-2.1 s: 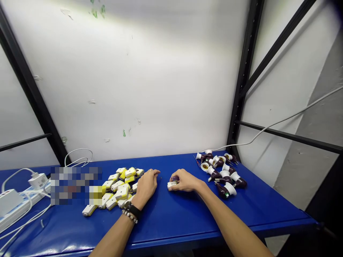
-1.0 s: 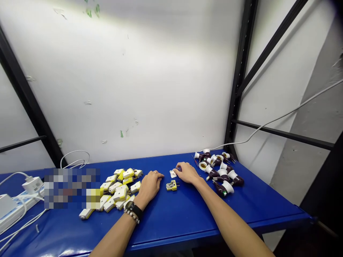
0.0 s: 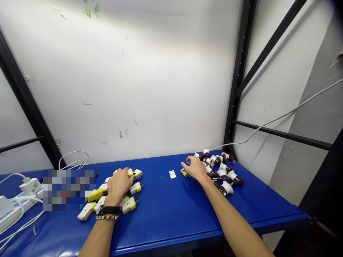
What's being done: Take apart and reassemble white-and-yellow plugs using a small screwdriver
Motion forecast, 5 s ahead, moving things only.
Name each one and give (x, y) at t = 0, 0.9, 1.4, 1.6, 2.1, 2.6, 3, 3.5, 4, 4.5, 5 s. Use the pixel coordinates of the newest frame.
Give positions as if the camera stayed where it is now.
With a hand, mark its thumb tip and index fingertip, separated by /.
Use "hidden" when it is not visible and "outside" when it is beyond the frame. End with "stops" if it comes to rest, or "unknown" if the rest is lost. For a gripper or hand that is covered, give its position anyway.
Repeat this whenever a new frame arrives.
small screwdriver: hidden (175, 168) (173, 170) (172, 172) (172, 172) (172, 173) (170, 173) (171, 170) (172, 170) (174, 170) (181, 165)
white plug cover: hidden (171, 187) (171, 188) (171, 188) (171, 187) (172, 188) (171, 188) (171, 189) (171, 189) (170, 188) (164, 180)
left hand: (132, 174)/(128, 171) (173, 194)/(173, 186) (171, 182)/(175, 185) (171, 183)/(174, 185) (172, 182)/(173, 186) (171, 181)/(173, 185) (172, 181)/(174, 185) (174, 182)/(171, 185) (173, 181)/(174, 181) (171, 189)/(172, 180) (165, 179)/(168, 179)
right hand: (184, 162)/(187, 163) (170, 162)/(170, 168) (168, 165)/(168, 171) (168, 166)/(167, 169) (168, 166)/(163, 167) (168, 163)/(163, 170) (167, 164)/(161, 168) (166, 165)/(165, 168) (165, 166)/(164, 169) (172, 159)/(169, 164) (181, 153)/(177, 158)

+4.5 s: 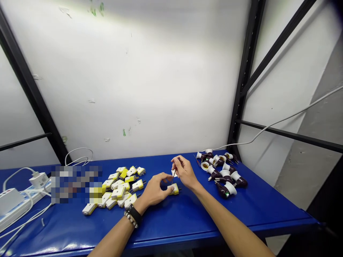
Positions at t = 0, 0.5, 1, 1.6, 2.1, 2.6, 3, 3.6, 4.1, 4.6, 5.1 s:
small screwdriver: (176, 168) (183, 164) (176, 172) (176, 179) (176, 180) (176, 180) (177, 180) (178, 179) (178, 179) (177, 179) (177, 170)
white plug cover: (172, 187) (166, 178) (164, 181) (163, 179) (163, 178) (163, 176) (162, 179) (163, 175) (163, 174) (163, 173) (169, 173)
left hand: (173, 188)/(174, 179) (167, 178)/(170, 178) (164, 175)/(165, 175) (163, 180)/(165, 178) (163, 178)/(164, 178) (163, 178)/(164, 175) (162, 179)/(164, 177) (162, 177)/(163, 172) (162, 176)/(164, 175) (161, 173)/(163, 173) (167, 175)/(170, 170)
right hand: (174, 158)/(171, 163) (183, 152)/(180, 157) (170, 172)/(171, 175) (169, 194)/(172, 184) (170, 198)/(173, 185) (171, 199)/(174, 185) (172, 200)/(175, 186) (173, 198)/(178, 186) (173, 199)/(178, 186) (172, 198)/(177, 186) (170, 170)/(174, 177)

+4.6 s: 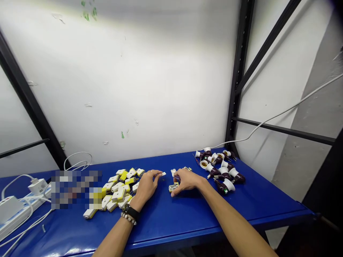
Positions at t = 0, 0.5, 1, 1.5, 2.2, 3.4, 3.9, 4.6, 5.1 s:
small screwdriver: (177, 178) (177, 169) (179, 168) (178, 171) (178, 178) hidden hidden (188, 155) (181, 164)
yellow plug body: (174, 187) (174, 188) (174, 188) (174, 188) (175, 188) (191, 175) stops
white plug cover: (162, 173) (168, 173) (174, 171) stops
yellow plug body: hidden hidden hidden hidden hidden (133, 202) (133, 202) (134, 201) (172, 196)
white plug cover: hidden hidden hidden hidden hidden (132, 201) (132, 201) (133, 199) (170, 194)
left hand: (160, 174)/(163, 173) (167, 175)/(169, 170) (161, 180)/(164, 180) (166, 178)/(162, 167) (161, 173)/(164, 171) unknown
right hand: (172, 197)/(177, 185) (169, 170)/(173, 176) (175, 168)/(177, 171) (174, 174)/(177, 169) (175, 197)/(178, 186) (182, 161)/(188, 163) (181, 161)/(187, 164) (184, 152)/(184, 158) (175, 158)/(177, 168)

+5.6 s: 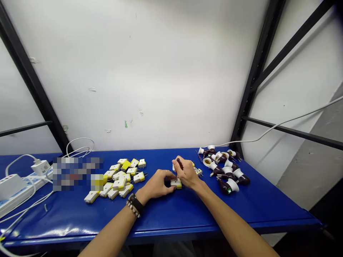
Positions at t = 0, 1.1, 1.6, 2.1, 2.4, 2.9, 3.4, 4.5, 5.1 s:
left hand: (175, 187)/(177, 183) (178, 176)/(177, 180) (176, 177)/(178, 178) unknown
right hand: (173, 160)/(176, 169) (174, 158)/(172, 161) (167, 175)/(162, 166) (172, 163)/(171, 152) (178, 155)/(178, 160) (174, 160)/(170, 160) (174, 159)/(171, 159) stops

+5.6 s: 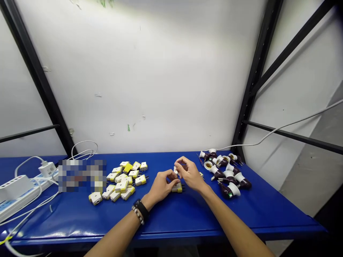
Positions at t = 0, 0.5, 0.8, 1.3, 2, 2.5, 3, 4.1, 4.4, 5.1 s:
small screwdriver: (181, 167) (180, 169) (181, 165) (183, 178) (200, 168) (202, 158) (191, 160) (183, 172) (179, 174) (178, 174)
yellow plug body: (177, 188) (177, 187) (177, 187) (177, 187) (196, 173) (198, 170) stops
white plug cover: (176, 186) (176, 186) (176, 185) (176, 186) (178, 178) stops
yellow plug body: (140, 181) (140, 181) (140, 181) (140, 181) (140, 181) (143, 180) (165, 191) (179, 191) stops
white plug cover: (139, 179) (139, 179) (139, 179) (139, 179) (139, 179) (141, 180) (164, 189) (178, 189) stops
left hand: (180, 179)/(180, 181) (180, 190)/(179, 181) (176, 181)/(178, 181) (166, 177)/(170, 173) (175, 180)/(179, 174) (141, 182)/(143, 176) (160, 192)/(161, 186) (177, 185)/(180, 187) (177, 182)/(179, 187) (179, 183)/(179, 185)
right hand: (175, 163)/(174, 166) (177, 161)/(174, 163) (183, 155)/(179, 157) (177, 187)/(179, 181) (196, 175)/(199, 167) (198, 158)/(197, 157) (187, 157)/(186, 159) (175, 170)/(176, 174) (175, 170)/(171, 166) (176, 166)/(169, 166)

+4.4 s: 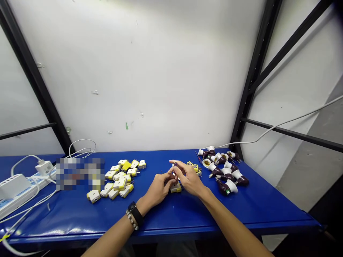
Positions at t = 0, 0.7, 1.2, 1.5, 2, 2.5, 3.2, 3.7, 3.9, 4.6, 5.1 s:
small screwdriver: (176, 171) (175, 172) (176, 171) (175, 171) (177, 170) (179, 168) (180, 180) (183, 180) (185, 179) (192, 164) (192, 163)
yellow plug body: (176, 188) (176, 188) (175, 188) (175, 189) (173, 188) (175, 187) (176, 187) (182, 189) (183, 188) (190, 178) (190, 178)
white plug cover: (175, 186) (175, 187) (174, 187) (174, 187) (173, 186) (174, 185) (175, 185) (180, 187) (179, 185) (178, 172) (178, 172)
left hand: (175, 179)/(177, 184) (177, 180)/(177, 182) (177, 180)/(176, 183) (176, 181)/(178, 184) (175, 180)/(176, 180) (175, 189)/(177, 179) (172, 186)/(174, 182) (177, 190)/(180, 186) (175, 187)/(179, 181) (150, 169)/(152, 163) (124, 190)/(127, 176)
right hand: (172, 167)/(168, 163) (174, 163)/(167, 163) (173, 164)/(168, 166) (173, 164)/(168, 164) (170, 167)/(167, 165) (179, 158)/(176, 161) (175, 196)/(177, 184) (181, 198)/(185, 188) (182, 198)/(188, 188) (189, 165)/(190, 165) (188, 161)/(187, 165)

